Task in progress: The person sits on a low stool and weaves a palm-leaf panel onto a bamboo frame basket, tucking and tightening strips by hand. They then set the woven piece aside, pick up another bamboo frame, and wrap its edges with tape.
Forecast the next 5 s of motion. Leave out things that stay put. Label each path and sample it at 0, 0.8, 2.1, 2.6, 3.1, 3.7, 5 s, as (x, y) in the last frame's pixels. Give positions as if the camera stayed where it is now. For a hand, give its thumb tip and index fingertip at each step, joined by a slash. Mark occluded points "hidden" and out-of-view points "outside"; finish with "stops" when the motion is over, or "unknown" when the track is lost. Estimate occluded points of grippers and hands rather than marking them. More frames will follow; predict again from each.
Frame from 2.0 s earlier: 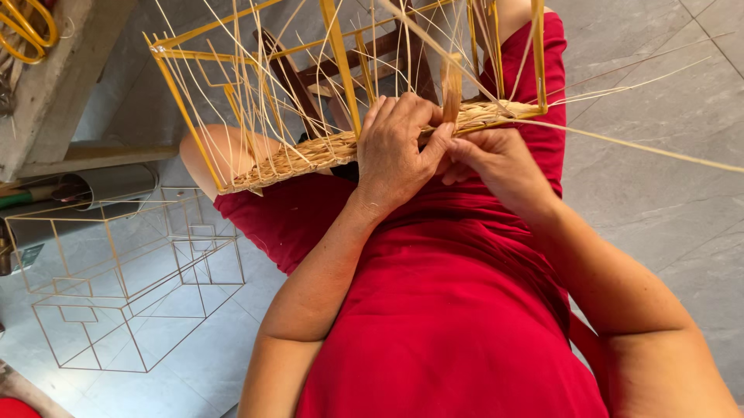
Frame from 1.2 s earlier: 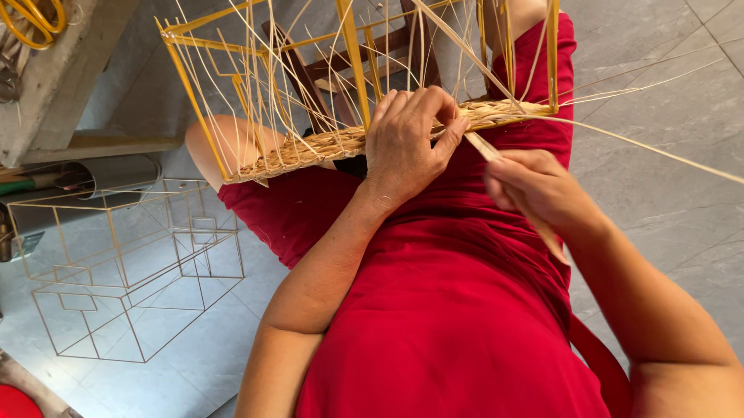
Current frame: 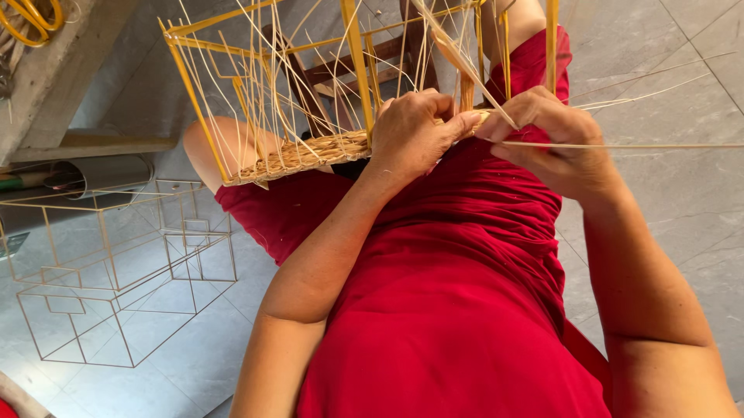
flat palm-leaf strip: (463, 72) (465, 50) (494, 78) (485, 89) (491, 96) (476, 99) (511, 156)
long thin binding strand: (604, 146) (645, 76) (626, 140) (626, 140) (626, 140) (626, 140) (549, 228)
left hand: (481, 119)/(451, 129) (475, 103)/(459, 124) (483, 138)/(471, 85) (475, 138)/(460, 126) (479, 135)/(462, 125) (469, 135)/(461, 124) (468, 135)/(479, 137)
right hand: (490, 150)/(498, 142) outside/(703, 9) (492, 57)/(499, 71) (482, 73)/(483, 71) (480, 95)/(482, 82) (534, 133)/(522, 139) (516, 160)/(511, 178)

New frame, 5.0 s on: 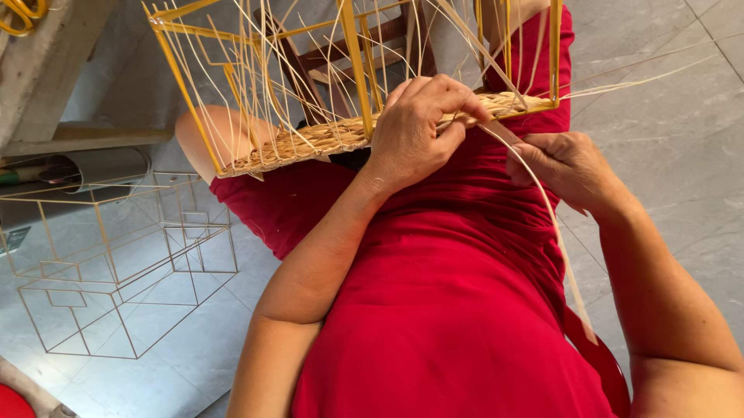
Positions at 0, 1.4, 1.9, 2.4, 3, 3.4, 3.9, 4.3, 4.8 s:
flat palm-leaf strip: (511, 142) (520, 100) (498, 64) (498, 53) (499, 67) (495, 77) (494, 94) (488, 155) (504, 177)
long thin binding strand: (551, 215) (367, 182) (626, 183) (394, 62) (424, 39) stops
left hand: (467, 121)/(479, 123) (490, 117)/(475, 112) (492, 91)/(469, 110) (486, 93)/(478, 88) (491, 121)/(474, 104) (494, 113)/(468, 92) (490, 114)/(477, 108) (491, 114)/(465, 111) (493, 112)/(463, 111)
right hand: (517, 146)/(512, 164) (589, 77)/(564, 63) (545, 167)/(531, 176) (506, 24)/(492, 13) (500, 43)/(500, 43) (492, 65)/(494, 54) (546, 108)/(535, 111) (497, 189)/(494, 207) (492, 143)/(489, 174)

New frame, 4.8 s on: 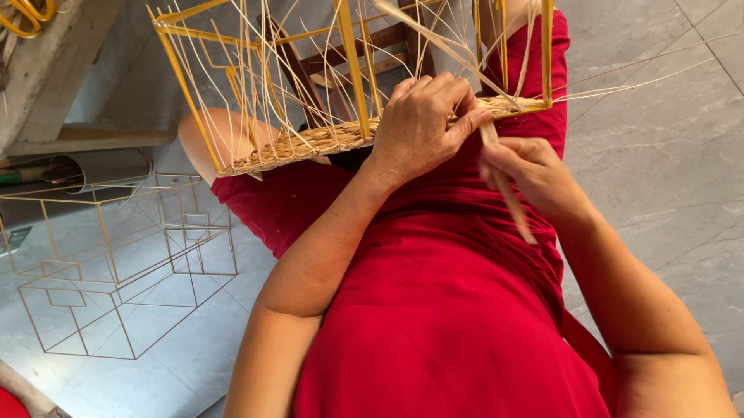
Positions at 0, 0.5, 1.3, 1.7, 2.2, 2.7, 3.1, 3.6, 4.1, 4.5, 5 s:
flat palm-leaf strip: (502, 180) (505, 126) (501, 38) (510, 68) (512, 74) (509, 78) (503, 99) (502, 110) (529, 142) (510, 131) (532, 144)
long thin binding strand: (436, 39) (479, 166) (538, 71) (476, 34) (476, 34) (476, 34) (476, 34) (476, 34) (476, 34) (443, 38) (408, 43)
left hand: (491, 116)/(461, 115) (493, 123)/(490, 110) (494, 89)/(481, 100) (472, 156)/(470, 143) (498, 127)/(486, 101) (501, 121)/(483, 107) (502, 121)/(482, 106) (488, 107)/(477, 106) (493, 106)/(484, 76) (500, 116)/(498, 108) (495, 123)/(492, 117)
right hand: (490, 147)/(487, 177) (547, 128)/(522, 146) (496, 72)/(490, 63) (529, 40)/(533, 32) (512, 52)/(516, 59) (508, 61)/(513, 59) (506, 92)/(502, 75) (517, 127)/(505, 130) (561, 165)/(552, 162) (519, 140)/(515, 157) (546, 108)/(527, 113)

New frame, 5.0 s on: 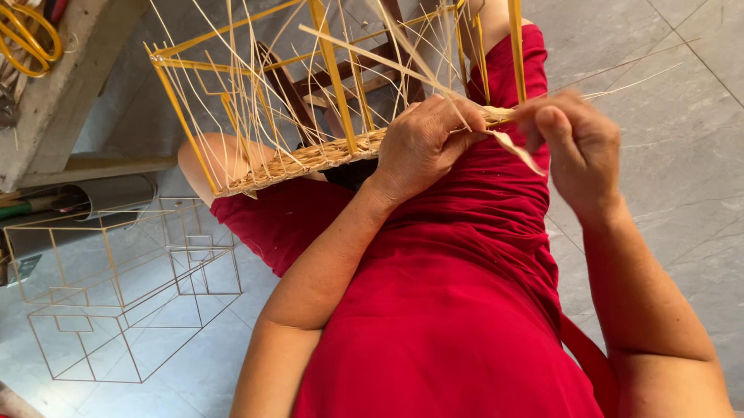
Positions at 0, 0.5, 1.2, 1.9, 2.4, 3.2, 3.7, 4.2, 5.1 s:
flat palm-leaf strip: (517, 151) (512, 56) (496, 102) (490, 119) (498, 139) (493, 77) (496, 75) (486, 98) (493, 111)
long thin binding strand: (389, 64) (642, 76) (568, 118) (541, 130) (555, 115) (579, 56) (531, 91) (543, 82) (529, 87)
left hand: (481, 133)/(477, 127) (491, 112)/(476, 114) (490, 137)/(473, 115) (492, 126)/(483, 116) (500, 120)/(474, 109) (496, 122)/(486, 115) (494, 105)/(495, 109) (493, 114)/(485, 121) (500, 132)/(480, 111)
right hand: (529, 116)/(511, 122) (530, 118)/(519, 107) (500, 85)/(496, 78) (518, 116)/(505, 102) (506, 149)/(503, 169) (530, 119)/(515, 124) (491, 99)/(485, 76) (493, 95)/(488, 86) (510, 83)/(513, 81)

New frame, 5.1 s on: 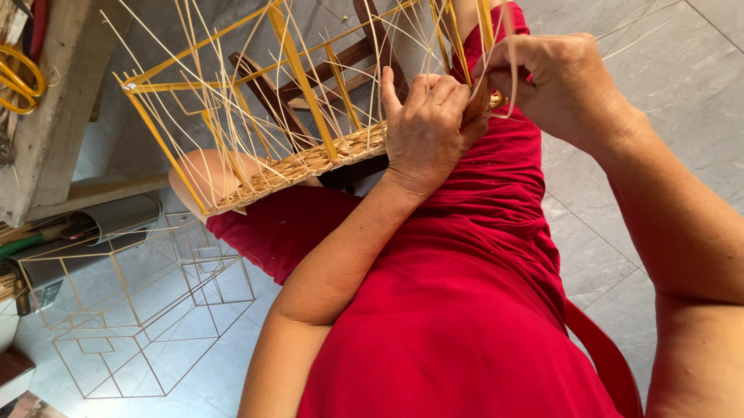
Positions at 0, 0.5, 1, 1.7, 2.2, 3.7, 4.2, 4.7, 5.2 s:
flat palm-leaf strip: (478, 99) (475, 102) (476, 114) (510, 115) (500, 117) (491, 101) stops
long thin binding strand: (513, 70) (521, 70) (538, 123) (544, 59) (479, 55) (491, 48) stops
left hand: (488, 119)/(465, 99) (484, 116)/(461, 92) (472, 126)/(468, 117) (484, 100)/(483, 91) (490, 105)/(496, 99) (496, 105)/(471, 99) (495, 109)/(489, 100) (497, 102)/(478, 97) (492, 98)/(474, 98)
right hand: (492, 67)/(495, 65) (486, 85)/(501, 80) (489, 113)/(483, 100) (532, 119)/(524, 133) (521, 120)/(515, 142) (500, 89)/(495, 83) (508, 88)/(501, 83) (531, 85)/(508, 73) (524, 103)/(517, 117)

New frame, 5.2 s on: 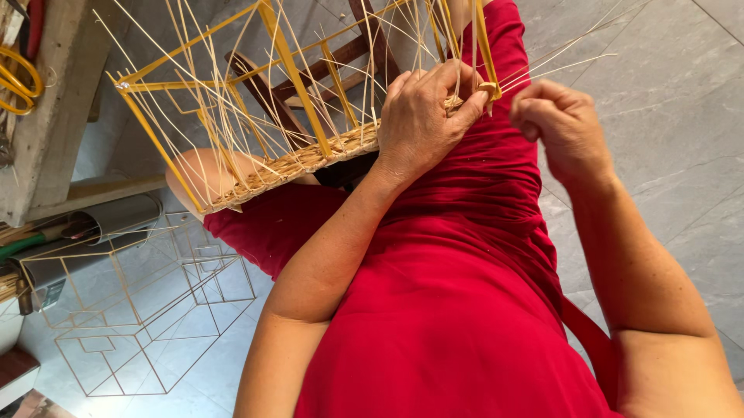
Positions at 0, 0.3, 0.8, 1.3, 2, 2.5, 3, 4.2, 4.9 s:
left hand: (488, 95)/(470, 95) (486, 93)/(466, 97) (491, 112)/(482, 98) (485, 90)/(466, 98) (489, 94)/(478, 97) (489, 103)/(479, 84) (485, 101)/(471, 87) (478, 105)/(476, 96) (465, 109)/(471, 101)
right hand: (521, 100)/(514, 113) (501, 108)/(493, 113) (519, 91)/(511, 102) (504, 83)/(491, 58) (497, 92)/(490, 80) (497, 97)/(492, 73) (491, 90)/(494, 78) (499, 110)/(505, 105) (491, 101)/(507, 100)

